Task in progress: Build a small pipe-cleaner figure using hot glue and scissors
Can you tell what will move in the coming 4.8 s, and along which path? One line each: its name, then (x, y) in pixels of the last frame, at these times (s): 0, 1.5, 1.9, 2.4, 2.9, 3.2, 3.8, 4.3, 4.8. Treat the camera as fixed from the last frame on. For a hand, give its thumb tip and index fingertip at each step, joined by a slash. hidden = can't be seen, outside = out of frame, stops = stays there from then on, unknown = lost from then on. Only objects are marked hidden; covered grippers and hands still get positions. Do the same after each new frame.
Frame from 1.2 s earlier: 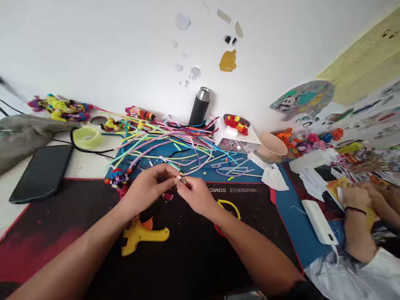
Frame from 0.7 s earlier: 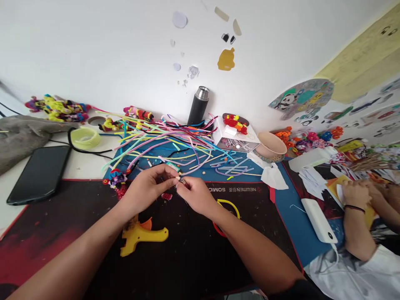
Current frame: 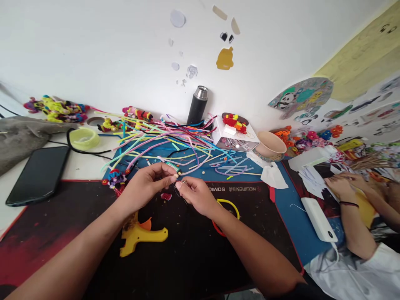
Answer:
pink lighter: (183, 182) (191, 177) (190, 177) (186, 179) (185, 182) stops
small white bead: (176, 176) (181, 182) (181, 183) (176, 174) (176, 175) (176, 175) stops
left hand: (180, 177)/(176, 176) (184, 182)/(180, 181) (184, 183)/(181, 183) (179, 176)/(175, 174) (179, 176)/(174, 175) (179, 176)/(174, 175) (179, 178)/(176, 177) stops
right hand: (175, 183)/(185, 194) (180, 178)/(186, 184) (180, 177)/(188, 184) (178, 181)/(178, 189) (178, 182)/(177, 194) (175, 182)/(185, 196) stops

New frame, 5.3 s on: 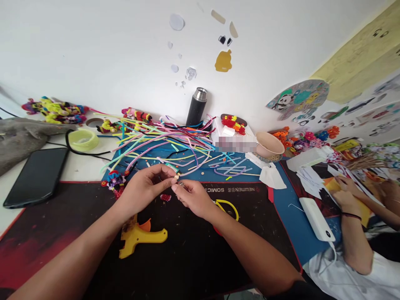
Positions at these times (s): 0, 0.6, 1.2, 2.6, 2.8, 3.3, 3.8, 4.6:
pink lighter: (181, 185) (171, 206) (173, 217) stops
small white bead: (176, 177) (176, 177) (177, 178) (181, 183) (181, 184) (179, 180) (182, 178) hidden
left hand: (179, 179)/(175, 178) (179, 178)/(174, 177) (180, 178)/(176, 178) (181, 184)/(180, 186) (181, 185)/(179, 187) (180, 181)/(180, 178) (180, 178)/(178, 179) (181, 186)/(185, 186)
right hand: (171, 185)/(182, 196) (162, 214)/(163, 209) (180, 182)/(178, 185) (181, 181)/(181, 184) (182, 183)/(182, 186) (181, 178)/(180, 184) (185, 177)/(182, 180) (182, 184)/(182, 185)

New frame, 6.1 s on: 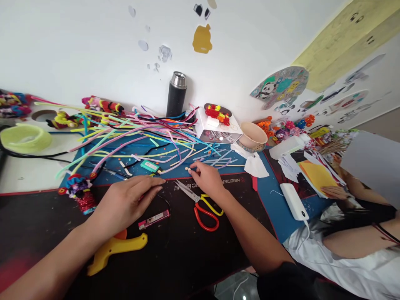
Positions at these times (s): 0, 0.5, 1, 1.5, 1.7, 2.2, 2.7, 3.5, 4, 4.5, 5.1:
small white bead: (189, 171) (190, 170) (190, 171) (190, 170) (190, 170) (189, 171) (158, 183) (156, 184) (157, 185) (158, 185) (155, 182)
thin black cord: (166, 200) (166, 200) (166, 200) (166, 201) (166, 200) (165, 201) (160, 205) (160, 203) (160, 203) (160, 204) (157, 201)
left hand: (159, 187)/(165, 184) (159, 188)/(165, 186) (159, 189)/(165, 187) (159, 188)/(164, 187) (159, 188)/(164, 188) (161, 185)/(162, 185) (162, 185)/(157, 194) (162, 186)/(153, 196) (161, 189)/(154, 194) (162, 189)/(156, 194) (160, 184)/(152, 189)
right hand: (190, 171)/(190, 168) (192, 170)/(191, 169) (198, 168)/(195, 168) (193, 170)/(193, 167) (191, 171)/(191, 166) (189, 169)/(188, 170) (161, 184)/(156, 181) (157, 186)/(154, 187) (158, 188)/(155, 185) (159, 186)/(156, 185) (166, 184)/(164, 185)

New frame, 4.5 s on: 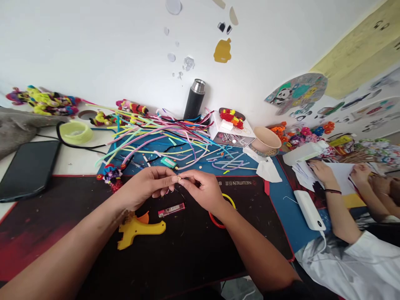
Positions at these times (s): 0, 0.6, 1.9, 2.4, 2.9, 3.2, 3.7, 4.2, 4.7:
pink lighter: (171, 210) (171, 210) (171, 210) (165, 215) (175, 191) (179, 183) (180, 183) (169, 194) (178, 181)
small white bead: (179, 178) (177, 174) (174, 169) stops
thin black cord: (180, 193) (178, 191) (173, 185) (173, 186) (170, 183) hidden hidden hidden hidden
left hand: (183, 180)/(176, 185) (182, 175)/(173, 181) (179, 172)/(169, 176) (179, 172)/(169, 175) (175, 166)/(168, 175) (177, 167)/(174, 175) stops
right hand: (179, 179)/(176, 178) (185, 177)/(182, 179) (174, 198)/(173, 197) (161, 218)/(168, 213) (172, 199)/(179, 196) (175, 185)/(182, 182) (180, 177)/(181, 187) (164, 195)/(168, 193) (175, 179)/(179, 187)

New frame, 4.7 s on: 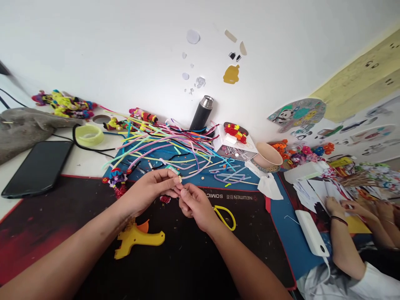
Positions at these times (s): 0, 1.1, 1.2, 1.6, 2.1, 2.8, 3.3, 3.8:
pink lighter: (182, 191) (185, 189) (185, 189) (183, 190) (185, 190) (196, 182) (193, 183) (193, 183)
right hand: (180, 189)/(182, 197) (175, 190)/(180, 201) (175, 190)/(180, 201) (174, 192)/(179, 201) (175, 190)/(183, 201) (187, 180)/(190, 187) (182, 183)/(184, 187) (182, 183)/(184, 188)

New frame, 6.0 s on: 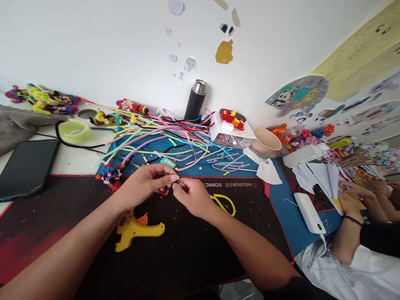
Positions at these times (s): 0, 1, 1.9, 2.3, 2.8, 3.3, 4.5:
pink lighter: (182, 184) (184, 183) (190, 180) (202, 179) (211, 172) stops
small white bead: (177, 178) (178, 181) (177, 182) (191, 179) (204, 172) stops
thin black cord: hidden hidden (176, 195) (180, 193) (183, 194) stops
right hand: (172, 185)/(180, 195) (175, 185)/(187, 193) (177, 183)/(178, 179) (190, 179)/(189, 179) (206, 172)/(205, 171) (205, 171)/(203, 169) (204, 170)/(204, 168)

